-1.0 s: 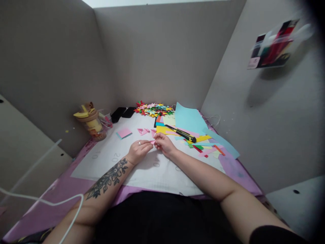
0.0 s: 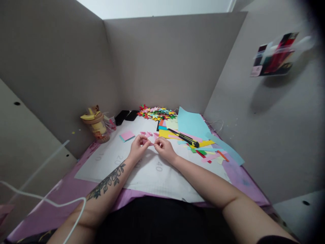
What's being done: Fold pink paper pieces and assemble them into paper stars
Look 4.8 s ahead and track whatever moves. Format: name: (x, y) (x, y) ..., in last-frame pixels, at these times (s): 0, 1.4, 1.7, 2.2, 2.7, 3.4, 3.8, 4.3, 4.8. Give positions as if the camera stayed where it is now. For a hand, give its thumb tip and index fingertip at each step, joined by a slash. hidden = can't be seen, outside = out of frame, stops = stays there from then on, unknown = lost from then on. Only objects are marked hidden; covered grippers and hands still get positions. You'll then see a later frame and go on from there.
left hand: (150, 142)/(147, 139) (151, 143)/(151, 146) (152, 143)/(152, 143) (152, 143)/(152, 144) (152, 143)/(149, 142) (151, 145)/(154, 143) (151, 144)/(153, 142) stops
right hand: (155, 144)/(156, 147) (156, 141)/(157, 140) (156, 143)/(156, 143) (155, 144)/(156, 144) (153, 144)/(156, 139) (157, 141)/(160, 139) (156, 142)/(160, 139) (154, 144)/(154, 143) (156, 141)/(156, 143)

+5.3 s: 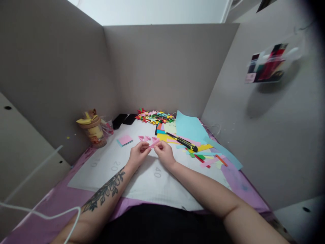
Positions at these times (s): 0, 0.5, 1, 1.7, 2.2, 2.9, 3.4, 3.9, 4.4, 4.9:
right hand: (156, 146)/(155, 148) (156, 146)/(156, 148) (156, 146)/(156, 148) (154, 147)/(155, 148) (153, 147)/(158, 142) (153, 149)/(157, 144) stops

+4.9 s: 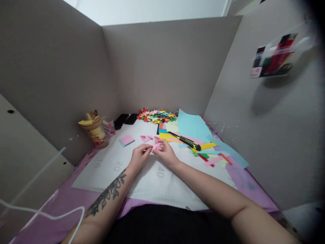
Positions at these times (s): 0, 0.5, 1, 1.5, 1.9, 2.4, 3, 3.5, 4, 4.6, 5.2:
folded pink paper piece: (157, 147) (158, 146) (158, 146) (157, 146) (158, 145) (158, 146) (159, 146) (159, 146) (150, 140) (148, 143) (150, 150)
left hand: (151, 149)/(153, 148) (151, 149)/(153, 148) (153, 150)/(154, 148) (152, 152)/(153, 152) (153, 150)/(153, 150) (154, 151)/(152, 152) (152, 151)/(151, 149) (154, 152)/(154, 155) (147, 145)/(148, 147) (144, 146)/(142, 144) (146, 152)/(149, 149)
right hand: (154, 151)/(157, 143) (155, 150)/(157, 141) (156, 150)/(157, 141) (155, 150)/(156, 147) (156, 150)/(157, 149) (154, 150)/(156, 150) (158, 146)/(159, 146) (155, 149)/(157, 150) (153, 145)/(153, 145) stops

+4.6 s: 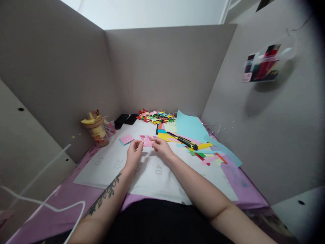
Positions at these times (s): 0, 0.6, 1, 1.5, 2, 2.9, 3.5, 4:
folded pink paper piece: (147, 142) (149, 149) (148, 147) (148, 142) stops
left hand: (143, 144)/(142, 143) (145, 150)/(148, 147) (144, 146)/(146, 143) (146, 148)/(147, 145) (146, 147)/(146, 146) (148, 147)/(143, 142) (143, 144)/(139, 142) (144, 145)/(142, 143)

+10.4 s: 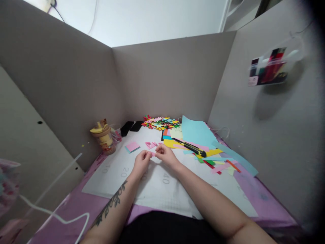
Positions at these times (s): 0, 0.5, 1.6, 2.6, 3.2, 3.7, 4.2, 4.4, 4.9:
folded pink paper piece: (154, 154) (154, 155) (154, 149) (166, 150) (166, 150) (166, 150) (166, 150) hidden hidden
pink square paper sheet: (133, 146) (133, 146) (133, 146) (133, 146) (134, 145) (142, 147) (146, 152) (149, 154) (149, 154)
left hand: (151, 153)/(152, 157) (154, 156)/(154, 159) (147, 154)/(149, 153) (135, 149)/(136, 148) (134, 147)/(134, 145) (136, 146)/(134, 143) (145, 157)/(145, 151) (148, 158)/(147, 153) (150, 156)/(147, 152)
right hand: (155, 154)/(157, 152) (154, 156)/(155, 155) (158, 151)/(156, 151) (151, 160)/(152, 152) (153, 161)/(153, 155) (153, 161)/(153, 153) (157, 156)/(149, 150) (157, 154)/(151, 154) (153, 157)/(150, 158)

